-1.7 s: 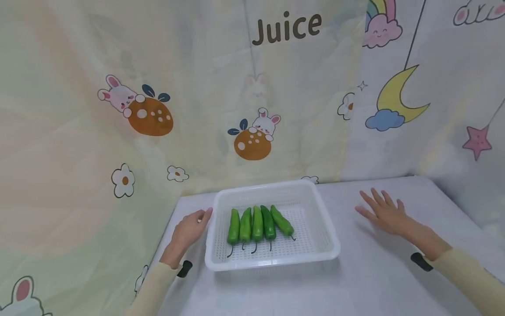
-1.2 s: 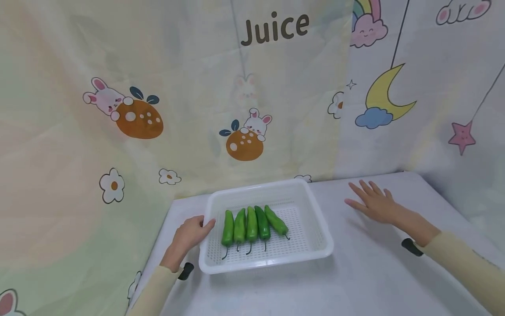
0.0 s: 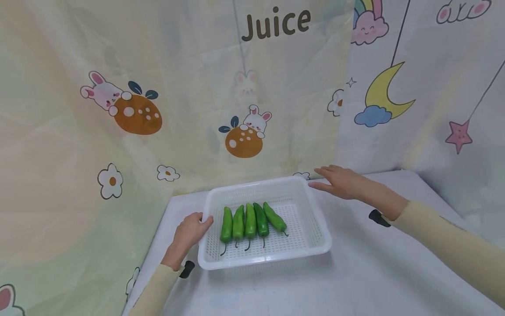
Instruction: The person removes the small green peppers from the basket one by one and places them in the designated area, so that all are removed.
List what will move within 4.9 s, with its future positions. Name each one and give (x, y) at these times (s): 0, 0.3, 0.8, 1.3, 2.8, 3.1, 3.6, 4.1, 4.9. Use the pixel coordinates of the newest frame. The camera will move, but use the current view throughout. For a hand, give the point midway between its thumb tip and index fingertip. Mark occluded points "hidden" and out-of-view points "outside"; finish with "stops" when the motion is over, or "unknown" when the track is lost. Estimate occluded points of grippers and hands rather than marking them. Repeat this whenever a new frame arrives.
right hand: (316, 179) (306, 180) (292, 183) (282, 189) (273, 219) (273, 219) (274, 219) (274, 218) (278, 218)

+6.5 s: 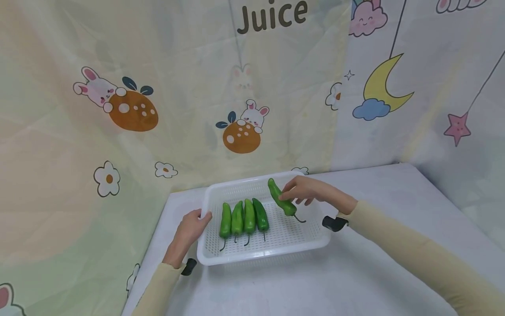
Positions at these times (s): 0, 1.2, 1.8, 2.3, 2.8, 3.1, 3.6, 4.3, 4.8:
light green pepper: (281, 198) (309, 185) (327, 186) (337, 196) (338, 202) stops
right hand: (283, 199) (311, 186) (330, 188) (341, 198) (344, 202) (344, 205) (342, 203) (342, 203) (340, 193)

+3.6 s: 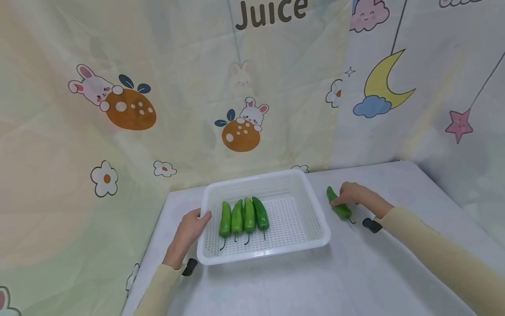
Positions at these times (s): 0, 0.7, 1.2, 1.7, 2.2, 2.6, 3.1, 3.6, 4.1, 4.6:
right hand: (342, 202) (343, 201) (341, 191) (334, 187) (324, 181) (314, 180) (299, 185) (285, 190) (275, 199) (269, 206)

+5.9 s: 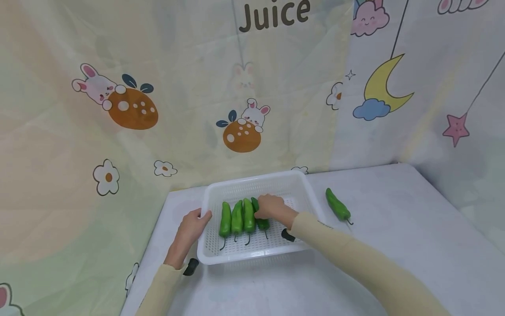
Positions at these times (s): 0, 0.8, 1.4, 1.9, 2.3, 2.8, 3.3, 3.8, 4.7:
dark green pepper: (261, 214) (264, 217) (268, 213) (271, 211) (273, 210) (274, 209) (276, 201) (279, 195) (295, 191)
right hand: (262, 215) (261, 216) (267, 212) (273, 211) (275, 210) (275, 208) (277, 199) (281, 193) (296, 188)

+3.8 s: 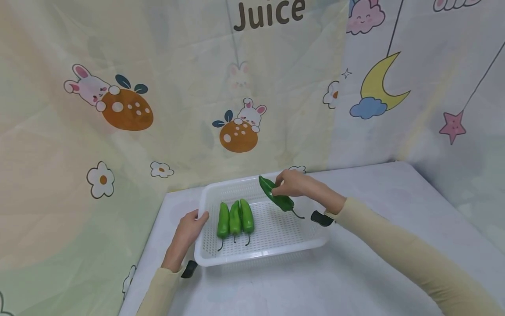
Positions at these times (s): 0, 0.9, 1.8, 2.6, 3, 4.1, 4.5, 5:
dark green pepper: (276, 195) (290, 191) (301, 189) (327, 188) (338, 190) (341, 199) (342, 199) (347, 204)
right hand: (278, 193) (293, 188) (307, 187) (335, 184) (347, 186) (350, 196) (352, 196) (350, 191)

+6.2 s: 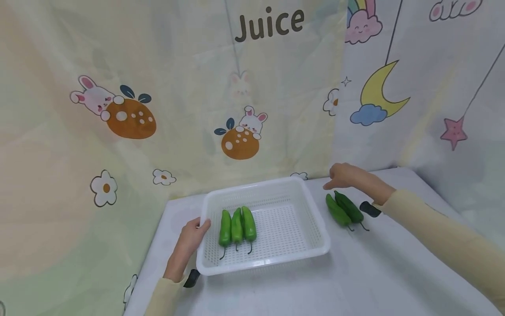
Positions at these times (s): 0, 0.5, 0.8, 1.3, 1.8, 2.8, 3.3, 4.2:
right hand: (332, 184) (318, 182) (305, 183) (291, 186) (281, 196) (267, 210) (259, 219) (248, 223)

